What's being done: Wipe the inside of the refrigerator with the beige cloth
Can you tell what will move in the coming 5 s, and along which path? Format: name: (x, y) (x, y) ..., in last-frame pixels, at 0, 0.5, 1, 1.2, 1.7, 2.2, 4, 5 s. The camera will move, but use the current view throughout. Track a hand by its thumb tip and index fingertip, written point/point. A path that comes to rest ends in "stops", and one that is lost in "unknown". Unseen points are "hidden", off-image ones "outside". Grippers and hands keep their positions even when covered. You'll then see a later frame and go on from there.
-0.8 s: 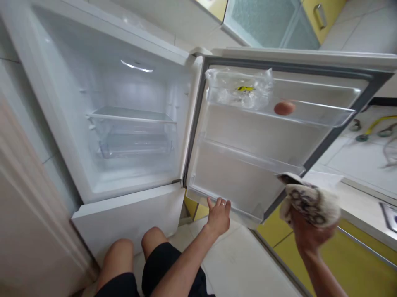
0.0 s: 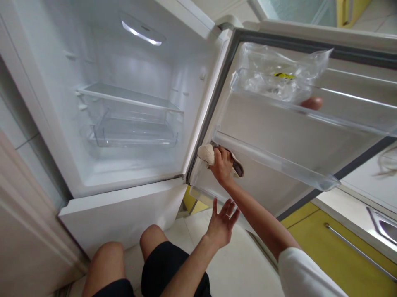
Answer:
beige patterned cloth: (214, 157) (205, 180) (243, 209) (244, 209) (289, 235) (250, 240) hidden (251, 242)
white upper refrigerator door: (276, 136) (279, 131) (277, 132) (271, 131) (266, 132) (261, 138) (258, 144) (274, 138)
left hand: (233, 228)/(240, 210) (232, 232)/(238, 214) (225, 228)/(236, 217) (224, 227)/(235, 217) (229, 215)/(237, 209) (232, 217)/(237, 210) (228, 216)/(233, 205) (228, 220)/(232, 203)
right hand: (214, 160)/(214, 150) (206, 186)/(205, 179) (242, 212)/(239, 209) (250, 213)/(246, 207) (287, 238)/(285, 229) (258, 236)/(254, 230) unknown

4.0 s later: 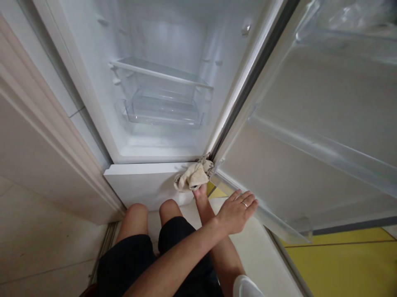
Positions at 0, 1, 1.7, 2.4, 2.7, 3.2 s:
beige patterned cloth: hidden (273, 246) (314, 182) (228, 168) (228, 173) (274, 212)
white upper refrigerator door: (316, 132) (351, 123) (366, 118) (353, 123) (351, 121) (365, 121)
left hand: (250, 213)/(258, 203) (248, 216)/(258, 200) (249, 223)/(257, 200) (249, 223)/(253, 201) (248, 222)/(255, 200) (243, 224)/(253, 204)

